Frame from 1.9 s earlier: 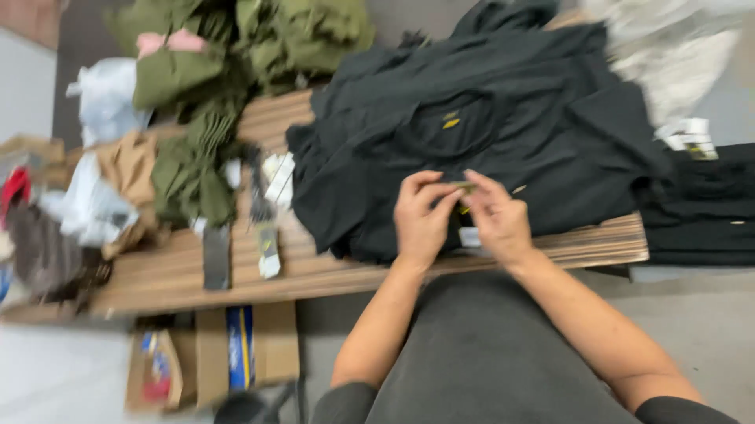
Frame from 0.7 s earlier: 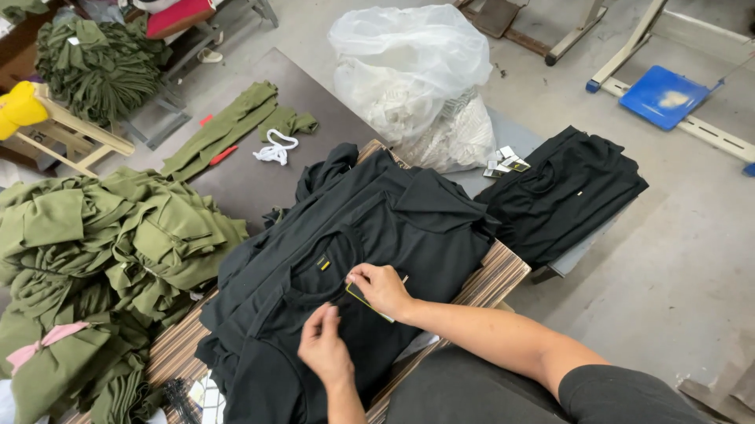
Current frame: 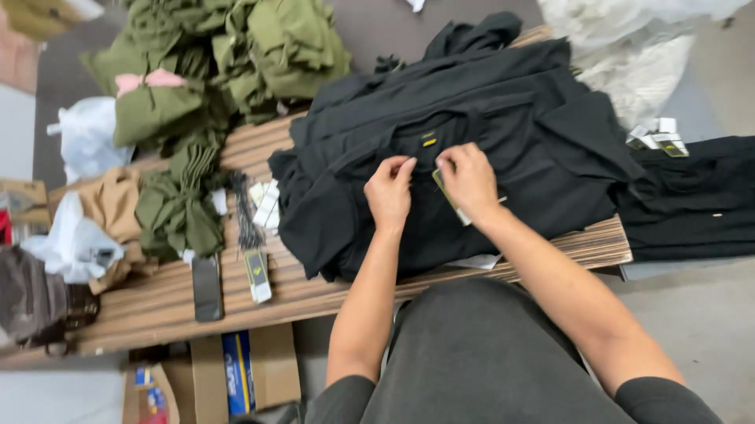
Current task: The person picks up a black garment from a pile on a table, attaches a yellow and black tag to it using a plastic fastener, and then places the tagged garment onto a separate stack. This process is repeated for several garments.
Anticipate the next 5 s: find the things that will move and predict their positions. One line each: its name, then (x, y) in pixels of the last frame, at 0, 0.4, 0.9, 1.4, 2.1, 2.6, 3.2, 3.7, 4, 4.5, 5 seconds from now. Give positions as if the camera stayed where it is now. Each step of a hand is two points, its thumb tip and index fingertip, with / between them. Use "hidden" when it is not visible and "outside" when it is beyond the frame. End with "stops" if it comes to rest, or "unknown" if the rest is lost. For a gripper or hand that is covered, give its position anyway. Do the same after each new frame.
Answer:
left hand: (412, 159)/(406, 158) (414, 151)/(411, 157) (432, 158)/(428, 162) (422, 166)/(420, 170) (424, 147)/(418, 150) (418, 155)/(417, 154) (423, 159)/(422, 161) (426, 156)/(426, 158) (424, 153)/(415, 146) (427, 154)/(421, 151) (436, 132)/(436, 132)
right hand: (441, 161)/(442, 158) (438, 157)/(440, 158) (445, 153)/(444, 155) (444, 137)/(446, 140) (436, 136)/(442, 138) (434, 137)/(442, 140) (434, 136)/(442, 142) (434, 136)/(441, 142) (434, 140)/(442, 143) (432, 142)/(442, 144) (434, 147)/(441, 148)

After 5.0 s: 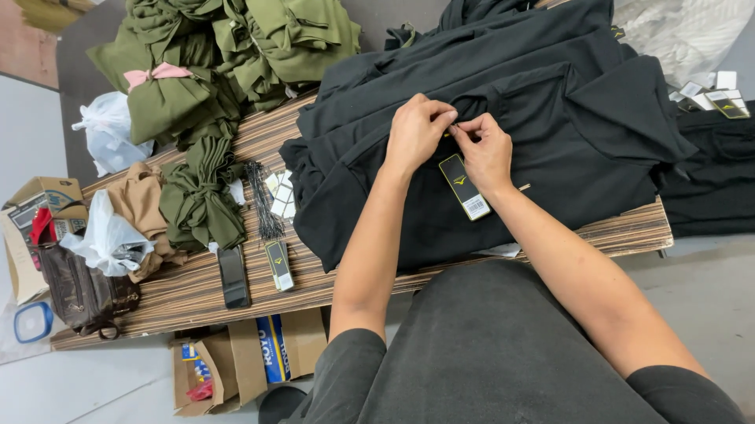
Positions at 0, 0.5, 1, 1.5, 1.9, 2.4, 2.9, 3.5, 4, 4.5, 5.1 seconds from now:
black and yellow hang tag: (464, 187) (462, 187) (464, 188) (464, 188) (463, 190) (466, 193) (464, 194) (462, 183) (463, 189) (467, 188) (467, 204)
left hand: (454, 113)/(454, 112) (464, 118)/(462, 121) (455, 120)/(455, 122) (455, 121)/(453, 123) (456, 128)/(452, 133) (457, 132)/(450, 137) (458, 131)/(450, 135) (460, 125)/(455, 126) (461, 128)/(453, 133) (457, 128)/(452, 132) (403, 222)/(381, 205)
right hand: (452, 129)/(460, 129) (453, 131)/(461, 131) (456, 129)/(459, 129) (456, 131)/(459, 130) (461, 137)/(460, 135) (465, 139)/(468, 124) (462, 135)/(471, 118) (458, 124)/(464, 117) (460, 130)/(465, 125) (465, 135)/(468, 117) (559, 187)/(603, 168)

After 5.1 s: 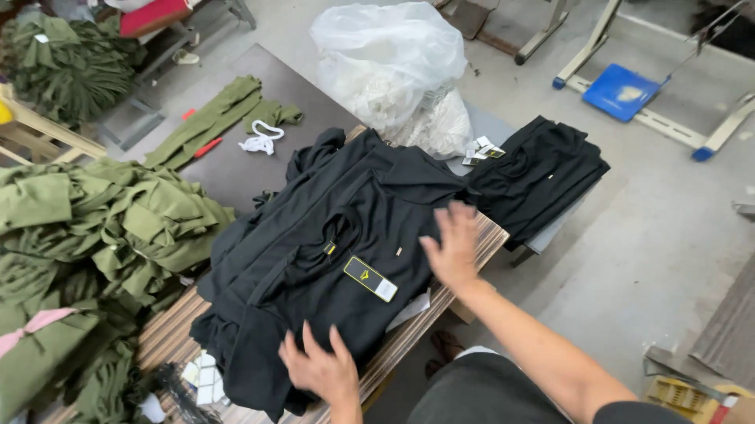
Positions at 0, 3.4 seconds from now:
black T-shirt: (360, 277) (717, 101)
left hand: (330, 321)/(305, 318) (552, 175)/(549, 180)
right hand: (421, 234)/(436, 210) outside

